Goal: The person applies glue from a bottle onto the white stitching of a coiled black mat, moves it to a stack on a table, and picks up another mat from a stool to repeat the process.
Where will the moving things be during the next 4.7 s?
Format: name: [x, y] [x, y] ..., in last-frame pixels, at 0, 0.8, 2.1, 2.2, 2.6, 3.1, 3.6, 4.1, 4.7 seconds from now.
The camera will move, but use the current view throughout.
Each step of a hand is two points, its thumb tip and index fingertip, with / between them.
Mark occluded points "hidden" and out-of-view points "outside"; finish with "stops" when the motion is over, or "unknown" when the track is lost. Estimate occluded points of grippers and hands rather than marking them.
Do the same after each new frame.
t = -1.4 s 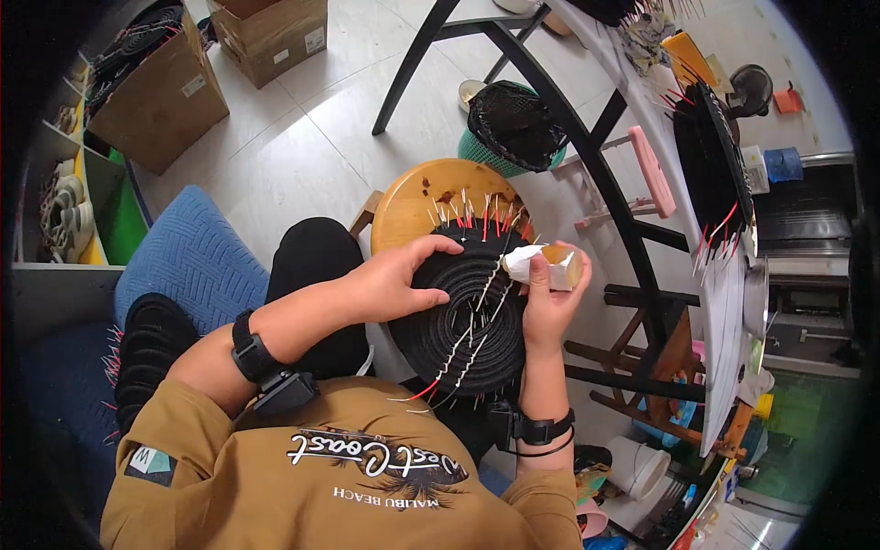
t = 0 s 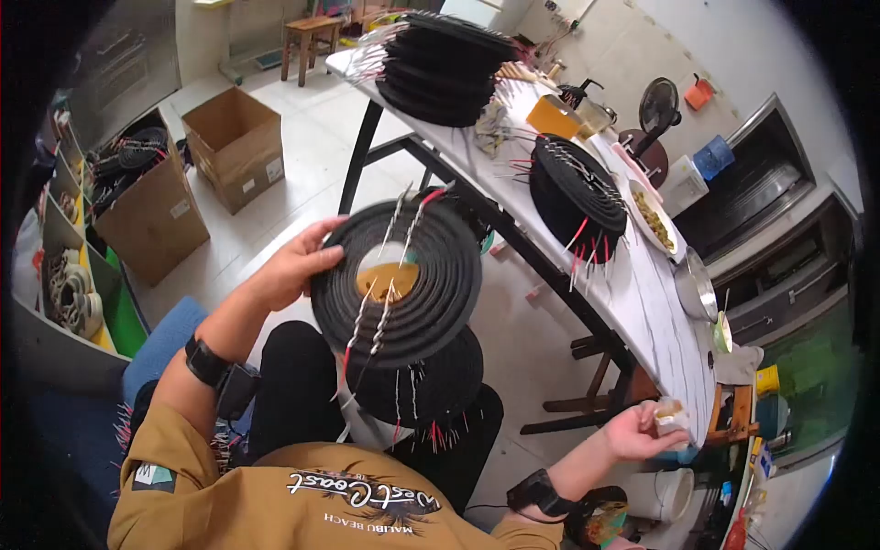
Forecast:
glue bottle wrapped in white paper: [671, 418] [641, 407] [525, 359] [505, 355] [482, 339] [443, 321] stops
coiled black mat with white stitching: [395, 282] [584, 171] [583, 184] stops
coiled black mat with white stitching: [417, 377] [417, 377] [415, 365] [412, 365] [406, 365] [399, 374] stops
left hand: [340, 251]/[351, 226] [558, 125]/[542, 120] [378, 332]/[367, 303] [382, 347]/[369, 313] [380, 353]/[371, 315] [382, 359]/[384, 322] [382, 357]/[385, 320] unknown
right hand: [683, 441]/[689, 413] [656, 418]/[656, 394] [538, 356]/[538, 341] [519, 352]/[517, 335] [487, 334]/[497, 323] [437, 314]/[457, 302] [431, 316]/[452, 302] [428, 321]/[450, 304] [428, 323]/[451, 308]

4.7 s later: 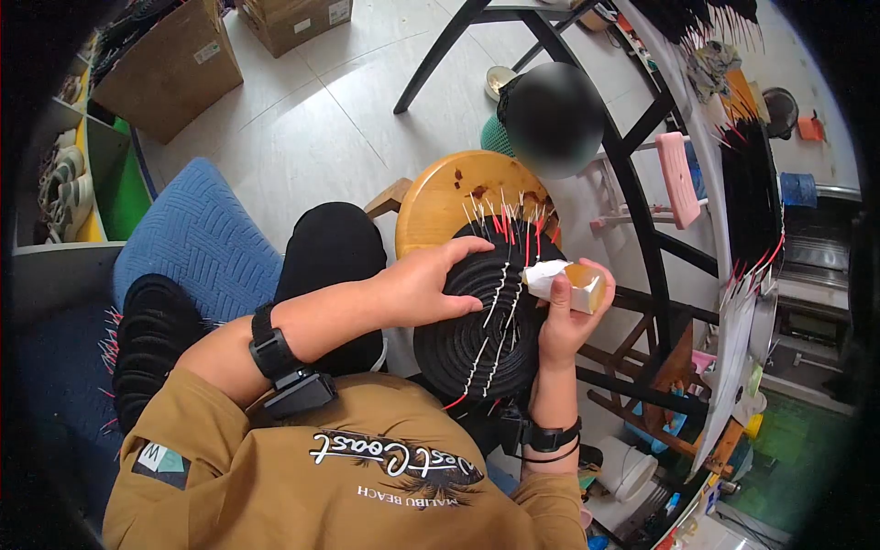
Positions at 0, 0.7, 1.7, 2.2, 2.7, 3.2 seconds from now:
glue bottle wrapped in white paper: [565, 283] [568, 286] [563, 298] [564, 299] [566, 299] [560, 307]
right hand: [553, 278]/[583, 263] [563, 277]/[591, 264] [555, 291]/[587, 277] [553, 295]/[582, 280] [553, 295]/[584, 281] [546, 306]/[578, 289]

